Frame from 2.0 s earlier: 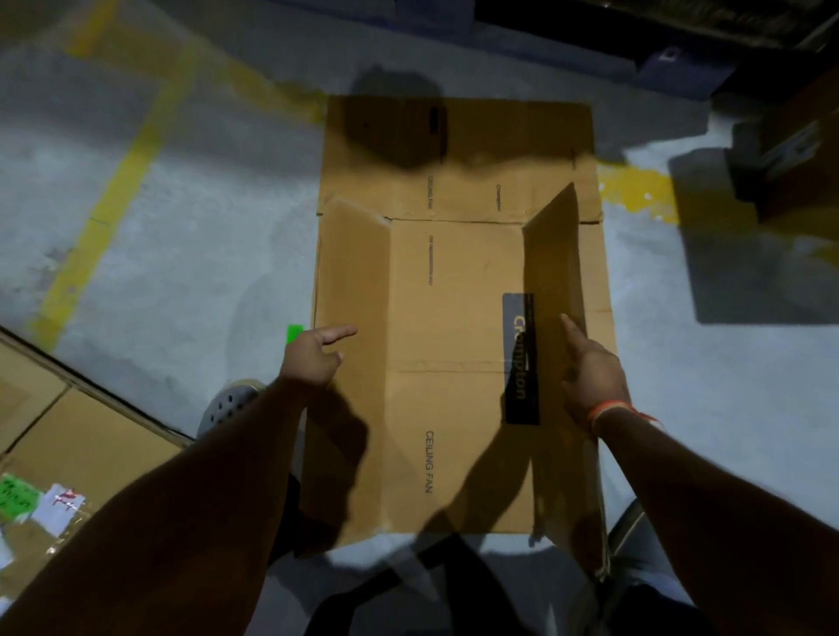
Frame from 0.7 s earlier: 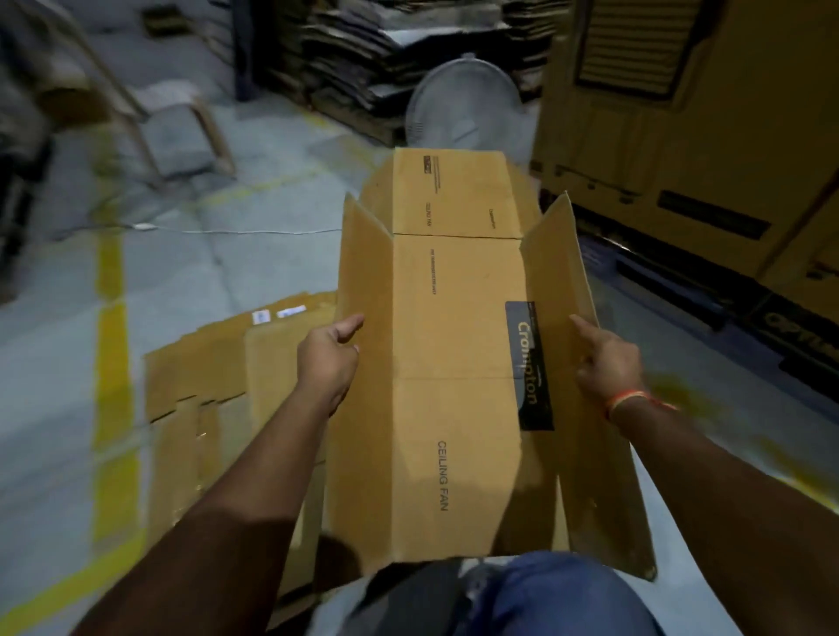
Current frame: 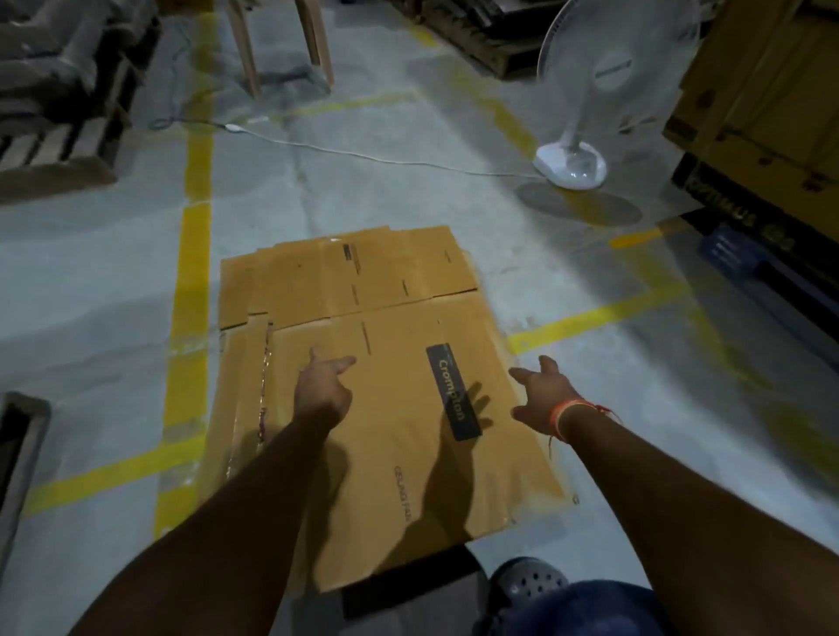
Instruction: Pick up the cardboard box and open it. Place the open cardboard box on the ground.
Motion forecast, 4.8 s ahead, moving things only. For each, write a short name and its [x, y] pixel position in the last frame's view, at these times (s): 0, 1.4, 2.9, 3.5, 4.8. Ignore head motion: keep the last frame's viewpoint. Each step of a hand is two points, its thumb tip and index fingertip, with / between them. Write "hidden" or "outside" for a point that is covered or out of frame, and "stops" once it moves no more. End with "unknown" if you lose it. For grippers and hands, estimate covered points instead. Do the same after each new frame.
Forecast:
left hand: [331, 394]/[352, 358] outside unknown
right hand: [515, 408]/[515, 364] outside unknown

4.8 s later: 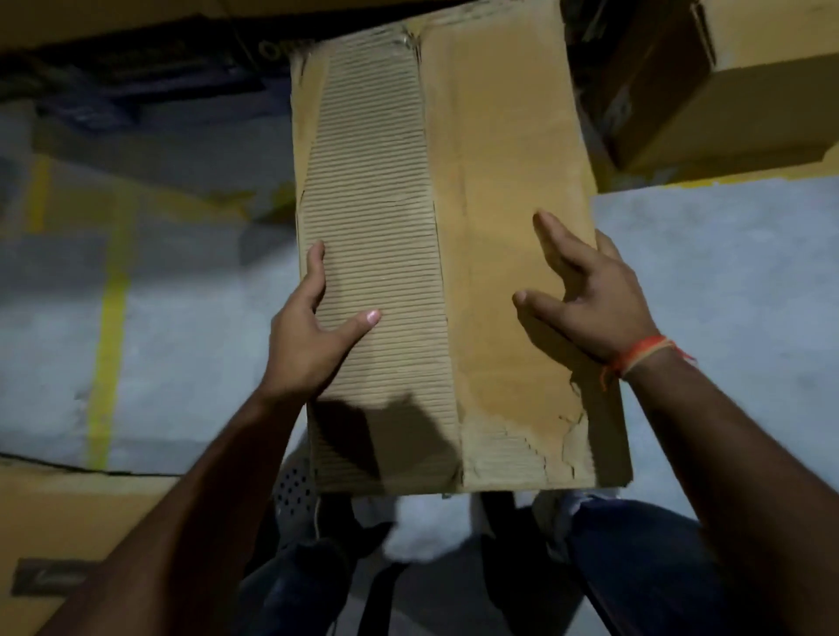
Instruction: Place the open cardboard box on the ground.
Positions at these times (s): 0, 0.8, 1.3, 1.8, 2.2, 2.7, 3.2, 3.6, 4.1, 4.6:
cardboard box with torn corrugated flap: [446, 262] [476, 370] [390, 350] [445, 352] [496, 359] [583, 329] [568, 332] [442, 353] [460, 350] [469, 338]
left hand: [377, 313]/[314, 244] [410, 392]/[357, 315] [424, 362]/[358, 248] [414, 357]/[364, 301] [479, 324]/[442, 258] [497, 365]/[479, 317] [437, 344]/[440, 318] [300, 369]/[302, 342] [342, 383]/[326, 348] [396, 376]/[360, 319]
right hand: [519, 292]/[546, 207] [530, 345]/[574, 282] [487, 322]/[512, 284] [460, 370]/[460, 308] [506, 298]/[521, 241] [609, 380]/[618, 322] [610, 388]/[594, 338] [517, 393]/[492, 348] [619, 303]/[623, 276] [539, 368]/[583, 302]

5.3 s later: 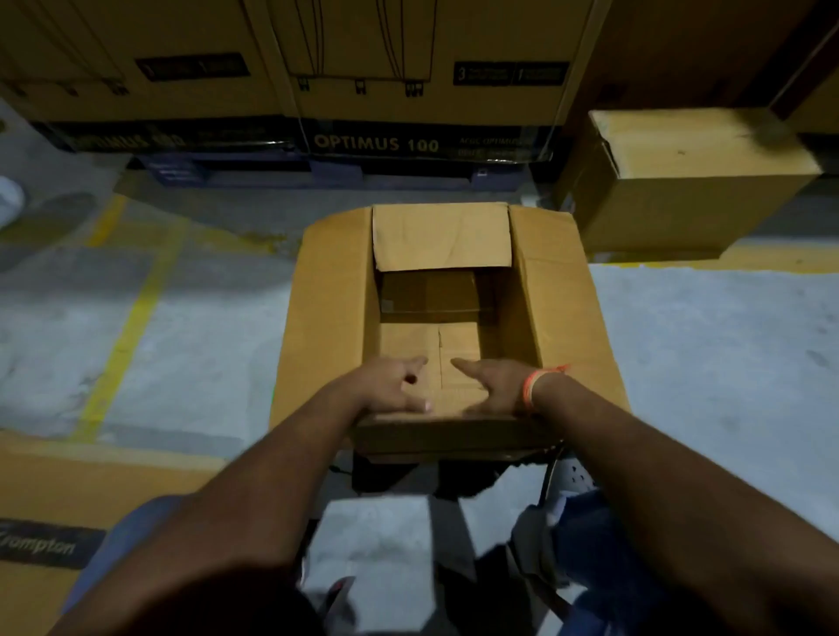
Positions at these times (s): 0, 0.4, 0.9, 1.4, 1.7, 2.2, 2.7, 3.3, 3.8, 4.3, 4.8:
cardboard box with torn corrugated flap: [443, 328] [442, 348] [436, 357] [438, 358] [437, 334] [430, 344] [437, 345] [437, 331] [427, 319] [416, 277] [418, 310]
left hand: [430, 406]/[423, 358] [426, 465]/[433, 391] [414, 499]/[429, 482] [391, 312]/[406, 331] [369, 243]/[378, 249] [387, 277]/[388, 237] [367, 327]/[378, 302] [331, 305]/[337, 259] [310, 286]/[314, 233] [281, 262]/[291, 200] [325, 290]/[270, 254]
right hand: [462, 415]/[455, 357] [478, 463]/[461, 390] [459, 502]/[449, 468] [497, 311]/[469, 326] [518, 237]/[502, 238] [482, 277]/[481, 218] [509, 341]/[504, 293] [405, 421]/[408, 408] [402, 360]/[406, 319] [403, 327]/[414, 318] [482, 317]/[471, 288]

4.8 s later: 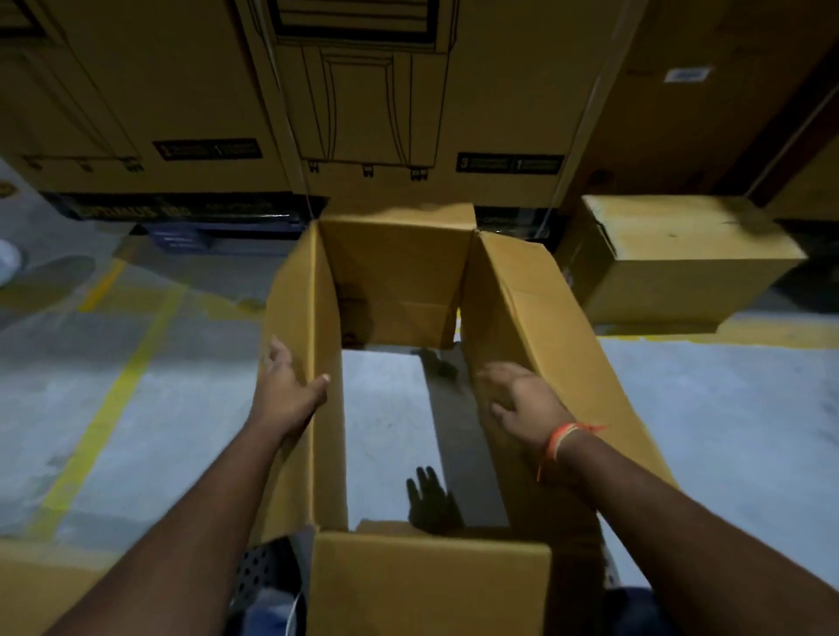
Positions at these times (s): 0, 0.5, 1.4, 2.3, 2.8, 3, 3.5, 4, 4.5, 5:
cardboard box with torn corrugated flap: [426, 400] [431, 430] [393, 424] [468, 440] [419, 455] [408, 454] [402, 443] [405, 441] [408, 443] [411, 439]
left hand: [329, 377]/[274, 337] [367, 567]/[334, 572] [402, 436]/[270, 420] [465, 437]/[472, 387] [308, 516]/[309, 468] [349, 547]/[347, 513] [417, 497]/[413, 454] [364, 467]/[357, 430] [314, 452]/[291, 411] [311, 453]/[311, 420]
right hand: [494, 408]/[481, 375] [614, 430]/[641, 405] [534, 497]/[531, 407] [466, 487]/[497, 416] [424, 514]/[426, 449] [453, 508]/[461, 460] [448, 494]/[456, 452] [473, 485]/[487, 459] [493, 474]/[523, 468] [491, 464]/[506, 454]

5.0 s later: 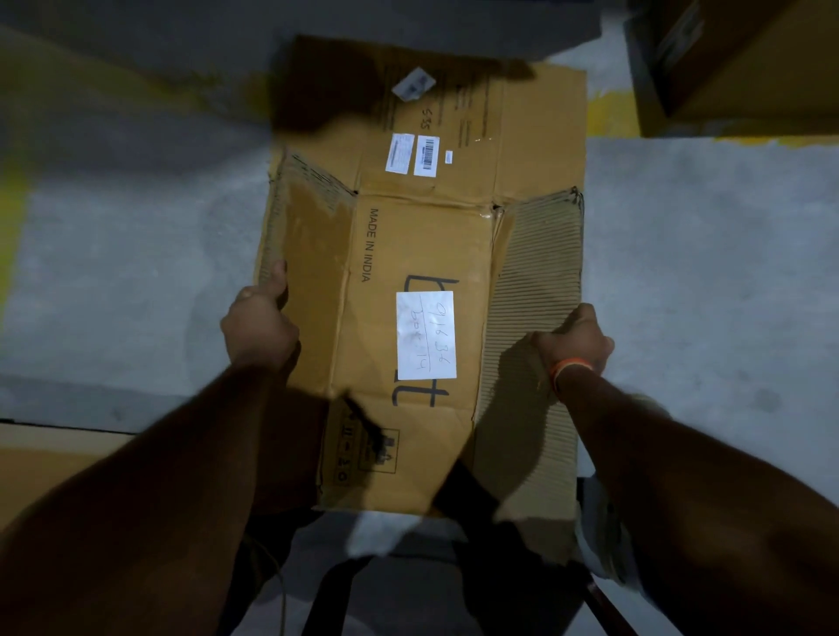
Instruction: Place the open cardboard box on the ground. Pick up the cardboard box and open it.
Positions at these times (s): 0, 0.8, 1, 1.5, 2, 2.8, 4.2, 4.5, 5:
cardboard box with torn corrugated flap: [422, 288] [352, 256] [265, 262] outside [14, 472] stops
small cardboard box with shipping label: [747, 59] [747, 59] [747, 59] [747, 59] [747, 59] [747, 59] [747, 59] [747, 59] outside
left hand: [278, 316]/[273, 269] [65, 300]/[75, 239] outside outside outside unknown
right hand: [537, 331]/[560, 319] [449, 281]/[465, 284] [283, 256]/[310, 243] outside outside outside outside outside outside

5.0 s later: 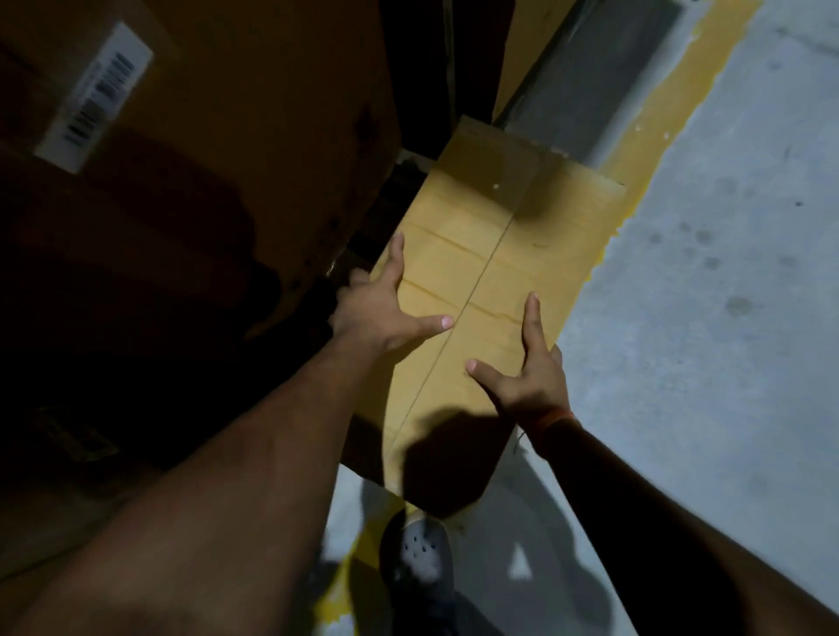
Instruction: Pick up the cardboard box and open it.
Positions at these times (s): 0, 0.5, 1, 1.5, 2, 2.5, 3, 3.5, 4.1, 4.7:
small cardboard box with shipping label: [465, 315] [541, 410] outside outside outside outside outside outside outside outside
left hand: [451, 316]/[395, 229] [575, 500]/[447, 435] outside outside outside outside outside outside outside outside
right hand: [469, 359]/[540, 289] [619, 557]/[660, 417] outside outside outside outside outside outside outside outside

